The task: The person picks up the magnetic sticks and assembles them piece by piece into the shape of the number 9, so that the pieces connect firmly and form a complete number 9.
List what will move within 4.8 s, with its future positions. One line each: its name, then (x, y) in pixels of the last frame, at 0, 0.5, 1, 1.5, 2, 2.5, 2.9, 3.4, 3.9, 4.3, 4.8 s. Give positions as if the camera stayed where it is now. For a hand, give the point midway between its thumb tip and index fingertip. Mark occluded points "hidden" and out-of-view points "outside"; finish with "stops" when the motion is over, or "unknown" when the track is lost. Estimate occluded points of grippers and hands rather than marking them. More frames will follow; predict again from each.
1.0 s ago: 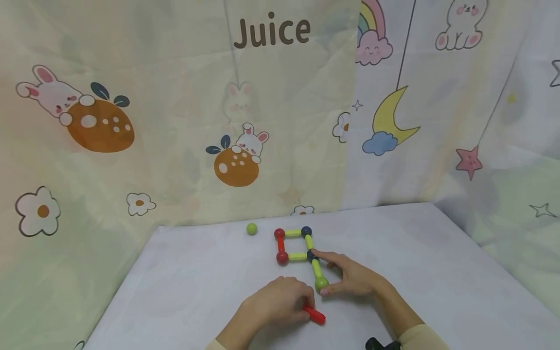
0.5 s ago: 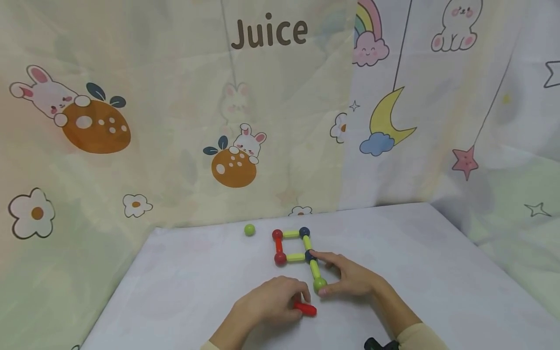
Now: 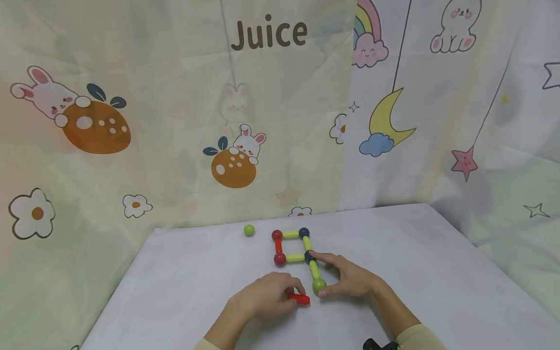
red magnetic stick: (299, 298) (295, 286) (296, 288) stops
left hand: (301, 304) (297, 292) (298, 294) (300, 292) (298, 291) (286, 283) (265, 265) (257, 242) (252, 232) stops
right hand: (316, 274) (316, 273) (315, 274) (314, 273) (315, 274) (310, 275) (301, 280) (301, 290) stops

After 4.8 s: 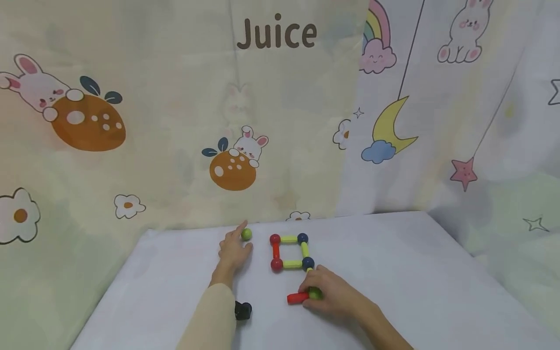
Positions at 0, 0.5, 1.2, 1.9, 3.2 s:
green magnetic ball: (247, 234) (245, 240) (251, 261) (264, 281) (277, 293)
left hand: (250, 234) (252, 242) (257, 262) (270, 285) (281, 295)

